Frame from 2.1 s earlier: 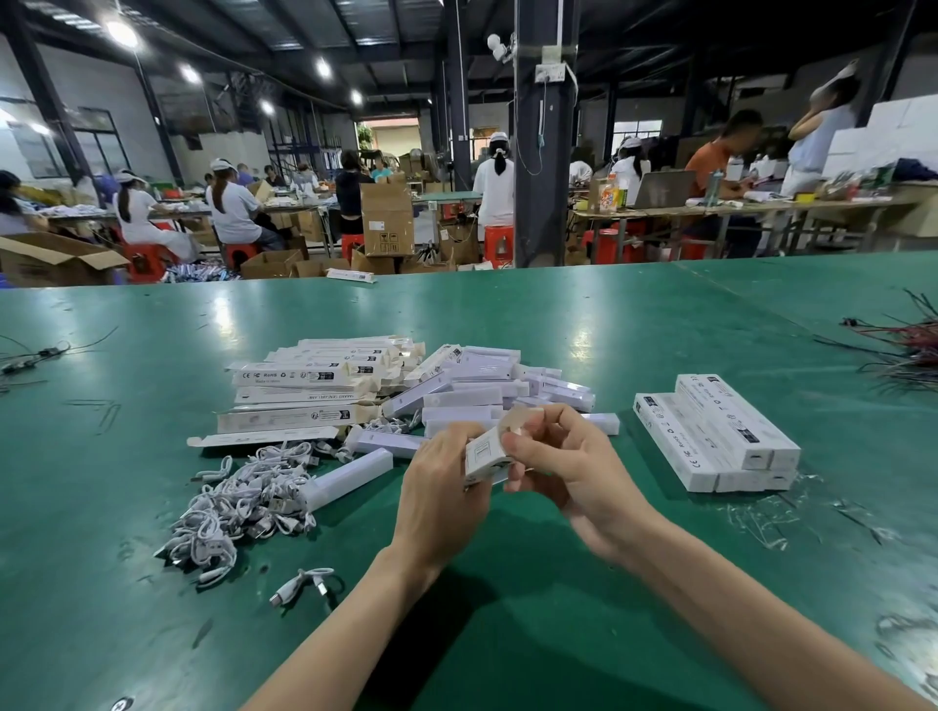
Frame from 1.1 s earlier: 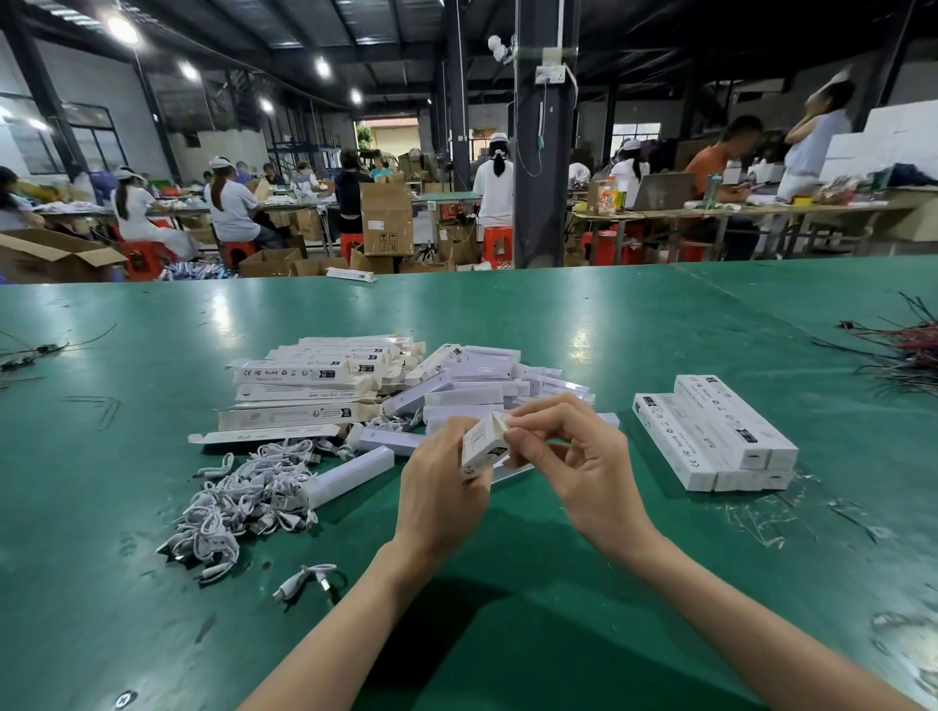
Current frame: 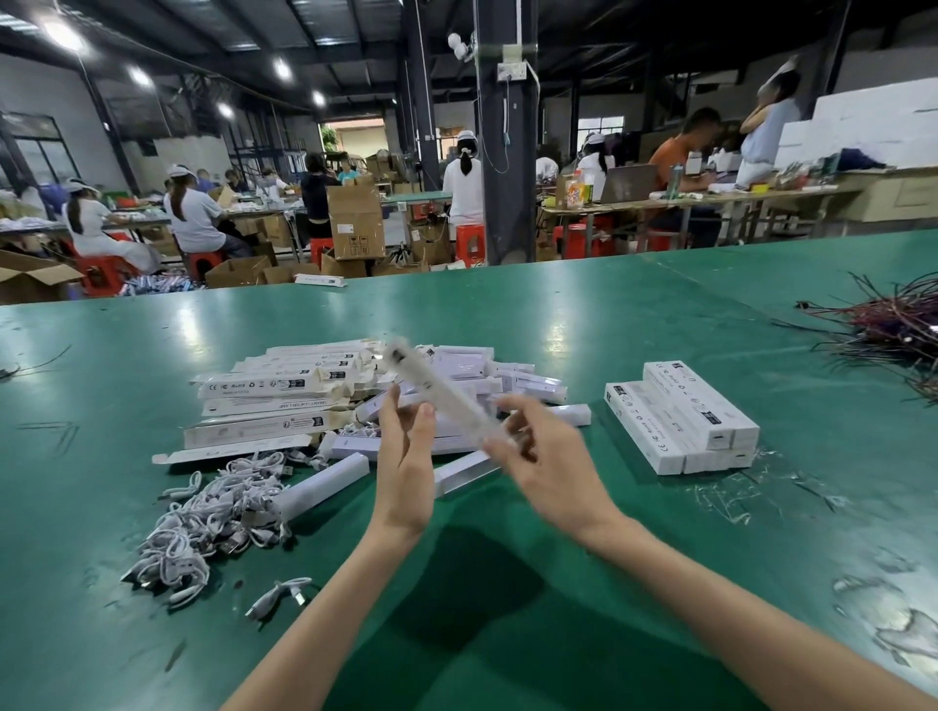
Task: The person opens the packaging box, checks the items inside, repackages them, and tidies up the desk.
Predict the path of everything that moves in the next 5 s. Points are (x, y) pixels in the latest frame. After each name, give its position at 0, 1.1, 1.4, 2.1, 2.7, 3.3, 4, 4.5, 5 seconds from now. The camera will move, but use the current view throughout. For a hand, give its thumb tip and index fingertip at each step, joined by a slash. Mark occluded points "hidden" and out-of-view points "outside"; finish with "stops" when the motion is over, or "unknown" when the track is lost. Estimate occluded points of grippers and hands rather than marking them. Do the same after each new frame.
white printed packaging box: (447, 396) (669, 397) (669, 399) (660, 398) stops
white printed packaging box: (256, 428) (256, 428) (256, 428) (256, 428) (273, 422) (270, 428) (521, 431) (458, 412) (512, 494)
left hand: (426, 404)/(418, 380) (416, 422)/(406, 397) (419, 425)/(412, 399) (320, 409)/(330, 378) (299, 422)/(303, 415) (283, 412)/(289, 415) (510, 445)/(503, 410) (476, 422)/(435, 389) (465, 429)/(453, 403)
right hand: (484, 435)/(490, 404) (661, 421)/(711, 393) (653, 422)/(704, 396) (660, 431)/(709, 394) (659, 430)/(710, 396) (661, 430)/(709, 397) (501, 446)/(506, 396) (480, 457)/(466, 416) (471, 480)/(474, 394)

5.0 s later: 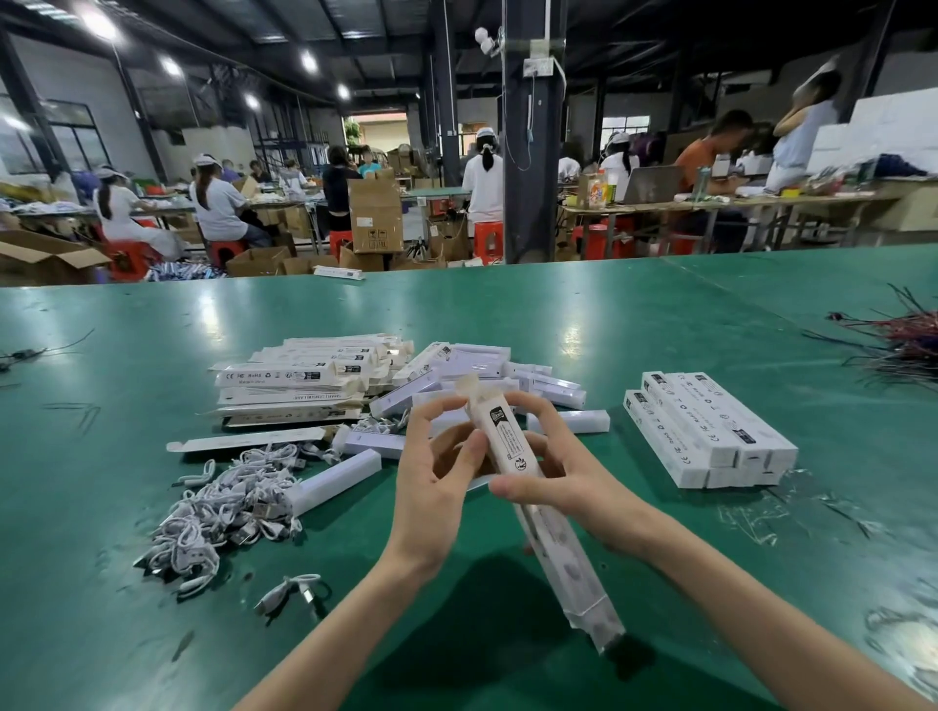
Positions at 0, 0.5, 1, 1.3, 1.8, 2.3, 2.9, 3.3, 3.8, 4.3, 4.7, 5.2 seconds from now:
white printed packaging box: (542, 513) (582, 553) (579, 558) (578, 560) (581, 565) (572, 556) (480, 462) (490, 432) (528, 417) (534, 429) (537, 434) (535, 437)
white LED light bar: (333, 481) (333, 481) (333, 481) (333, 481) (333, 481) (333, 481) (333, 481) (333, 481) (348, 471) (464, 425) (463, 428) (482, 435)
left hand: (483, 432)/(471, 404) (482, 442)/(484, 432) (487, 450)/(491, 448) (485, 459)/(482, 456) (494, 463)/(486, 469) (503, 509)/(528, 431) (521, 469)/(518, 447) (524, 464)/(505, 409) (341, 466)/(337, 442) (474, 441)/(475, 401) (462, 441)/(470, 406) (450, 443)/(474, 396)
right hand: (487, 485)/(492, 396) (510, 525)/(499, 442) (485, 494)/(490, 447) (480, 497)/(483, 432) (484, 502)/(474, 450) (508, 464)/(498, 450) (519, 427)/(534, 397) (511, 470)/(491, 401) (551, 462)/(530, 356) (572, 468)/(517, 399) (579, 469)/(526, 394) (575, 471)/(511, 423)

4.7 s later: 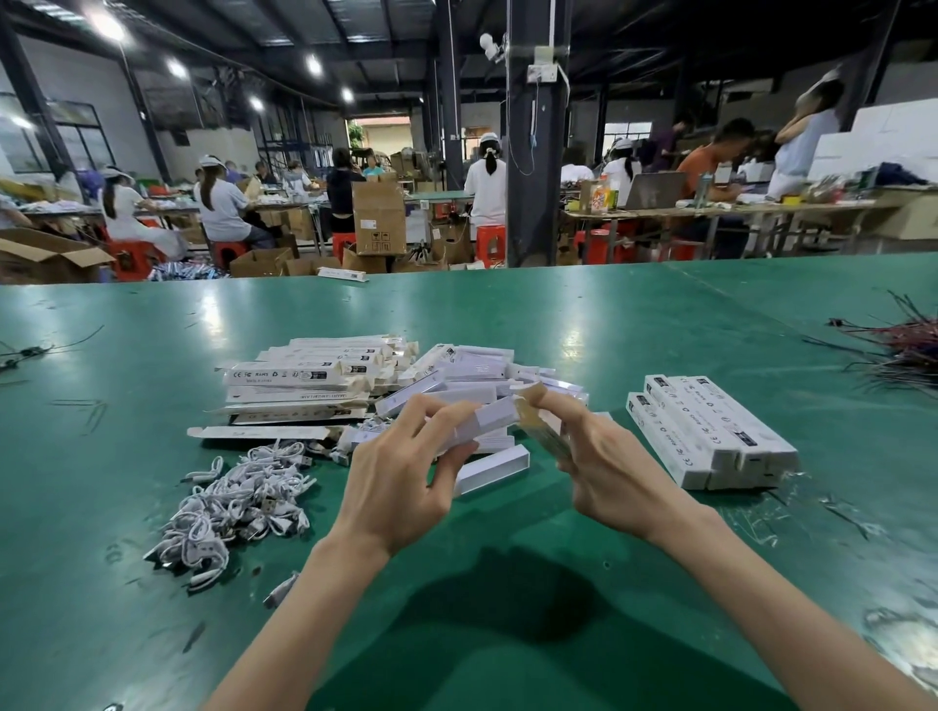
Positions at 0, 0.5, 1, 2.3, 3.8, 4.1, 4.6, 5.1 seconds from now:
white printed packaging box: (545, 431) (543, 435) (540, 438) (521, 447) (528, 444) (534, 437) stops
white LED light bar: (472, 425) (491, 432) (497, 429) hidden hidden hidden hidden hidden
coiled white USB cable: hidden hidden hidden hidden (407, 438) (412, 434) (458, 419) (490, 428)
left hand: (469, 439)/(477, 405) (457, 441)/(481, 396) (467, 427)/(482, 391) (313, 479)/(312, 455) (415, 429)/(412, 415) (428, 428)/(430, 414) (472, 433)/(466, 398) (478, 443)/(491, 399)
right hand: (583, 469)/(531, 394) (579, 470)/(517, 423) (585, 482)/(519, 422) (498, 465)/(529, 389) (501, 461)/(516, 419) (508, 456)/(526, 418) (550, 457)/(536, 412) (550, 463)/(533, 419)

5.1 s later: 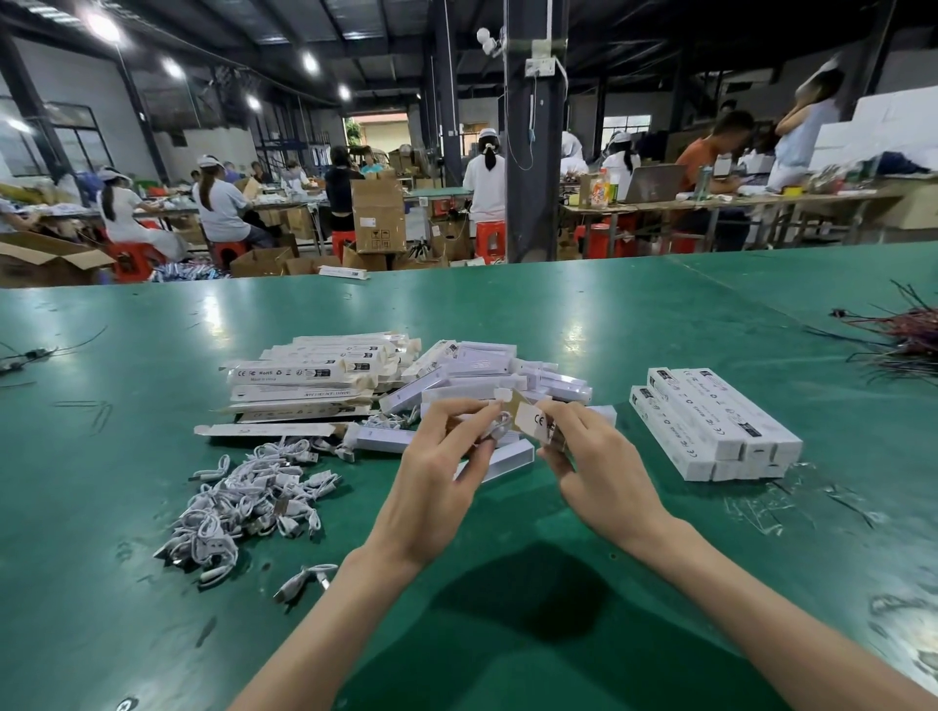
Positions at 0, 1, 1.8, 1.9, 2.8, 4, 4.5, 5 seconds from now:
white printed packaging box: (538, 424) (522, 448) (519, 441) (524, 446) (579, 498) (580, 515) (577, 501) (660, 415)
left hand: (483, 438)/(496, 394) (494, 452)/(504, 431) (507, 453)/(480, 445) (522, 469)/(488, 450) (511, 437)/(511, 422) (498, 438)/(510, 447) (514, 464)/(513, 426) (489, 458)/(492, 437)
right hand: (555, 457)/(538, 413) (531, 470)/(496, 413) (527, 464)/(503, 415) (535, 465)/(505, 419) (539, 486)/(515, 411) (511, 487)/(499, 428) (529, 472)/(516, 404) (637, 381)/(639, 362)

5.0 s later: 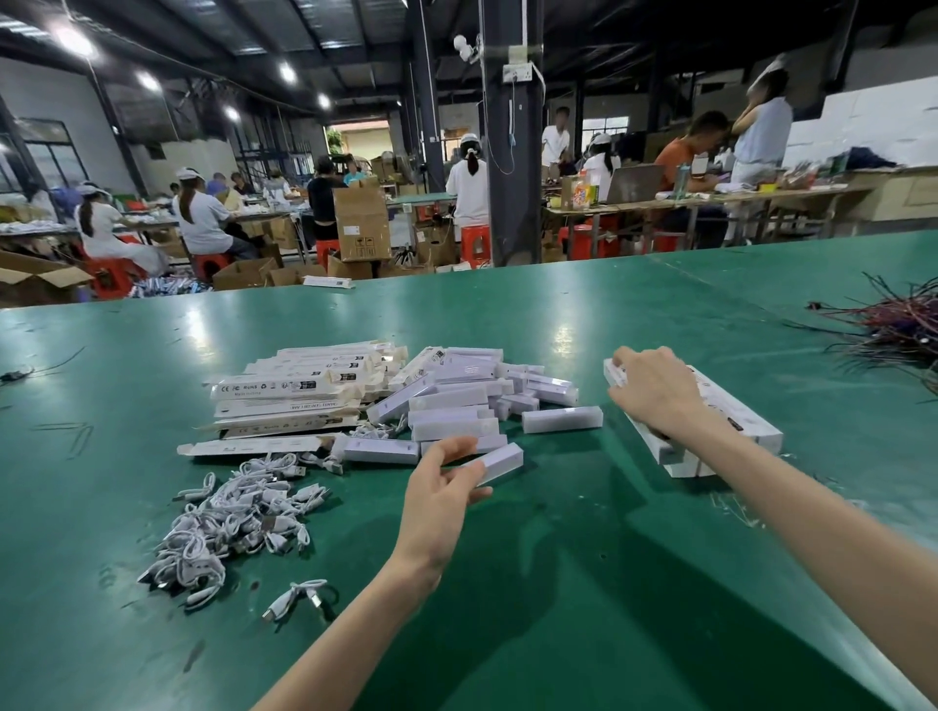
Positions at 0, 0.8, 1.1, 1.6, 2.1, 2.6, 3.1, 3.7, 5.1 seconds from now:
white printed packaging box: (645, 413) (625, 440) (617, 404) (649, 407) stops
flattened white packaging box: hidden hidden hidden hidden hidden hidden (289, 422) (284, 424) (470, 476)
left hand: (477, 464)/(479, 443) (497, 482)/(506, 463) (493, 480)/(505, 461) (490, 477)/(503, 458) (492, 479)/(507, 462) (359, 408)/(373, 380) (301, 416)/(310, 409) (321, 375)/(327, 355) (514, 487)/(524, 445)
right hand: (621, 381)/(622, 362) (600, 426)/(631, 419) (607, 401)/(641, 409) (635, 407)/(679, 406) (634, 414)/(696, 360) (627, 366)/(643, 392) (601, 459)/(617, 479) (605, 442)/(580, 445) (612, 492)/(588, 475)

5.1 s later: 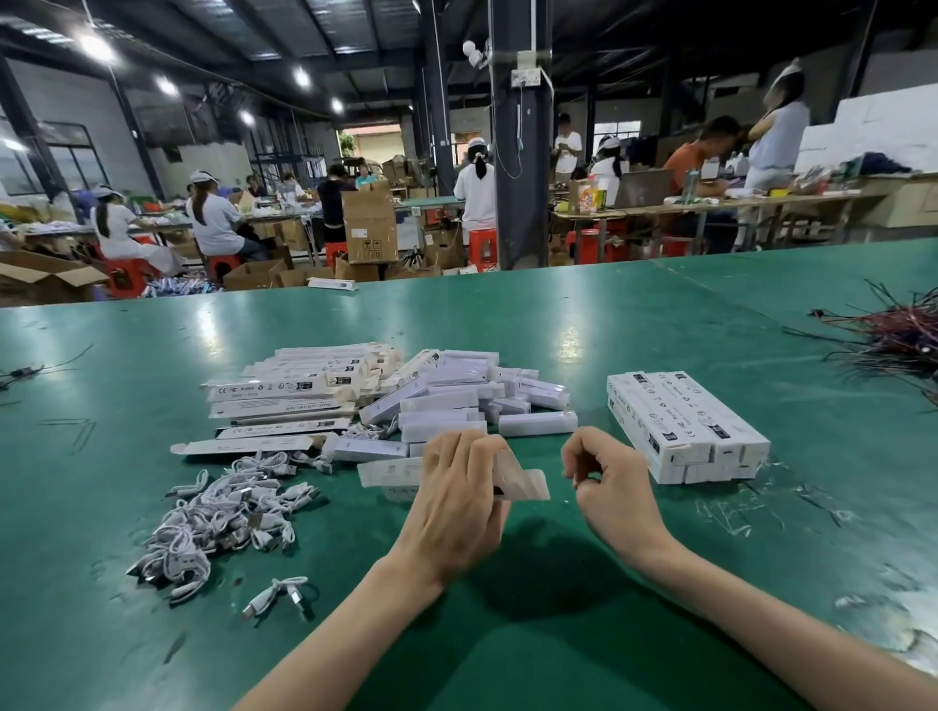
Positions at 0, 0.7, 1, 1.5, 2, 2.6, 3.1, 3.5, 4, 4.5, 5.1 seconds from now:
flattened white packaging box: (451, 478) (540, 506) (553, 402) (561, 486) (576, 529) (612, 553) (610, 562) (629, 576) (639, 579) stops
left hand: (496, 489)/(504, 448) (569, 504)/(594, 481) (511, 440)/(489, 392) (503, 435)/(485, 409) (525, 455)/(517, 419) (519, 456)/(530, 465) (512, 463)/(512, 480) (524, 489)/(516, 469) (528, 508)/(534, 505) (534, 501)/(540, 499) (531, 500)/(532, 490)
right hand: (595, 497)/(570, 479) (519, 518)/(499, 482) (538, 445)/(542, 416) (526, 491)/(508, 451) (533, 467)/(535, 390) (545, 488)/(526, 454) (534, 497)/(519, 441) (546, 520)/(529, 480) (534, 508)/(529, 491) (539, 497)/(530, 479) (539, 496)/(540, 482)

